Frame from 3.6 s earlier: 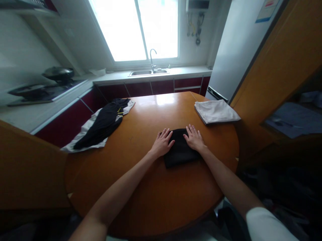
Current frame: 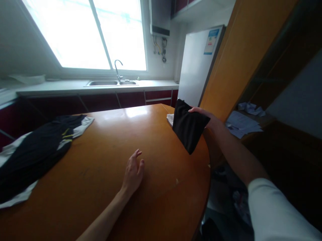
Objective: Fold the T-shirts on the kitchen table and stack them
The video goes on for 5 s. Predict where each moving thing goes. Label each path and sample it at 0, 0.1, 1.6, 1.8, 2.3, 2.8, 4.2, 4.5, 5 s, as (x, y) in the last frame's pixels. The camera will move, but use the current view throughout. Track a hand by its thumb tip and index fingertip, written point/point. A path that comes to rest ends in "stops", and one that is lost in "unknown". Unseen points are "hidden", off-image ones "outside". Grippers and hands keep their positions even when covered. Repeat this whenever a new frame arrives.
black T-shirt with LIFE print: (38, 149) (38, 149) (38, 149) (38, 149) (38, 149) (38, 149) (38, 155) (38, 152) (83, 158)

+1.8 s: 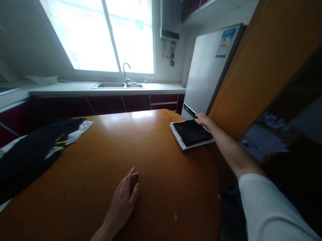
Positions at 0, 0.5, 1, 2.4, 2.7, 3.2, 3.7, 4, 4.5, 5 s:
black T-shirt with LIFE print: (34, 149) (34, 149) (34, 149) (17, 166) (14, 164) (66, 173) (55, 175) (71, 174) (140, 163) (142, 167)
crumpled white T-shirt: (10, 146) (10, 146) (10, 146) (10, 146) (10, 146) (10, 146) outside outside outside outside
right hand: (193, 120)/(194, 118) (192, 120)/(194, 116) (148, 152)/(148, 147) (147, 161)/(148, 154) (147, 160)/(148, 154) (146, 161)/(146, 155) (65, 216)/(66, 198) (98, 198)/(100, 189) (176, 158)/(179, 164) (149, 180)/(149, 168)

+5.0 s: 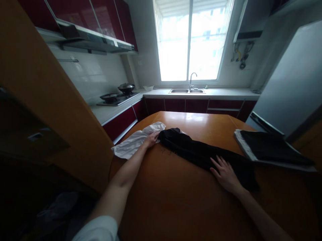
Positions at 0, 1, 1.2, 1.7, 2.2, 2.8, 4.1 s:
black T-shirt with LIFE print: (205, 155) (203, 156) (203, 156) (205, 156) (208, 161) (208, 168) (189, 170)
left hand: (157, 136)/(160, 132) (148, 119)/(148, 119) (146, 122)/(145, 119) (168, 142)/(171, 141) (192, 183)/(197, 183) (167, 168)/(171, 162) (150, 182)/(156, 173)
right hand: (211, 167)/(210, 158) (221, 162)/(217, 164) (221, 162)/(216, 164) (219, 163)/(216, 161) (201, 184)/(193, 182) (227, 195)/(219, 191) (207, 203)/(201, 193)

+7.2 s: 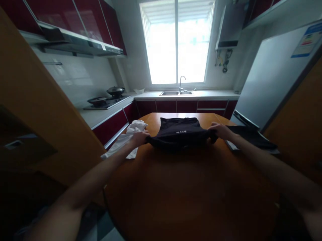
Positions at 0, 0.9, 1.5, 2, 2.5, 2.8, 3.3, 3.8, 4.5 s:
black T-shirt with LIFE print: (180, 133) (182, 145) (182, 149) (183, 158) (184, 158) (185, 160) (185, 165) (185, 165) (183, 163)
left hand: (148, 143)/(150, 143) (157, 169)/(164, 161) (164, 163)/(167, 161) (157, 170)/(158, 159) (174, 205)/(177, 195) (172, 204)/(174, 208) (167, 190)/(172, 174) (156, 141)/(158, 138) (163, 129)/(166, 130)
right hand: (215, 131)/(208, 132) (221, 165)/(210, 157) (209, 167)/(204, 167) (211, 173)/(211, 162) (198, 207)/(196, 203) (200, 210)/(202, 216) (202, 198)/(198, 179) (209, 143)/(207, 143) (202, 131)/(201, 131)

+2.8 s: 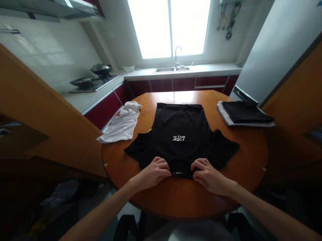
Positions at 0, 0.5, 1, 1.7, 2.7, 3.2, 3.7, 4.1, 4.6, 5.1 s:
black T-shirt with LIFE print: (180, 137) (180, 142) (180, 142) (179, 143) (180, 149) (180, 151) (181, 153) (179, 152) stops
left hand: (169, 175)/(171, 178) (164, 164)/(169, 151) (150, 121)/(152, 119) (158, 109)/(160, 110) (155, 108)/(154, 108) (158, 108)/(157, 109) (158, 107)/(155, 106) (158, 104)/(154, 105) (156, 103)/(155, 101) (177, 123)/(178, 116)
right hand: (195, 178)/(196, 182) (196, 168)/(193, 154) (205, 120)/(203, 120) (198, 110)/(197, 109) (197, 106)/(198, 106) (197, 103)/(198, 104) (197, 103)/(199, 104) (195, 101)/(198, 102) (195, 99)/(198, 99) (187, 120)/(185, 116)

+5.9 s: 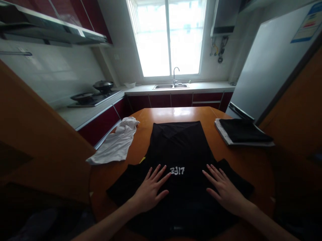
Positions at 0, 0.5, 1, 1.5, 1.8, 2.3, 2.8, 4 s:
black T-shirt with LIFE print: (177, 168) (177, 168) (178, 171) (180, 175) (178, 171) (177, 162) stops
left hand: (167, 195)/(172, 175) (160, 137)/(156, 135) unknown
right hand: (208, 190)/(202, 172) (183, 148)/(182, 142) (176, 142)/(177, 136) (176, 142)/(177, 136) (181, 138)/(183, 133) (189, 127)/(191, 123) unknown

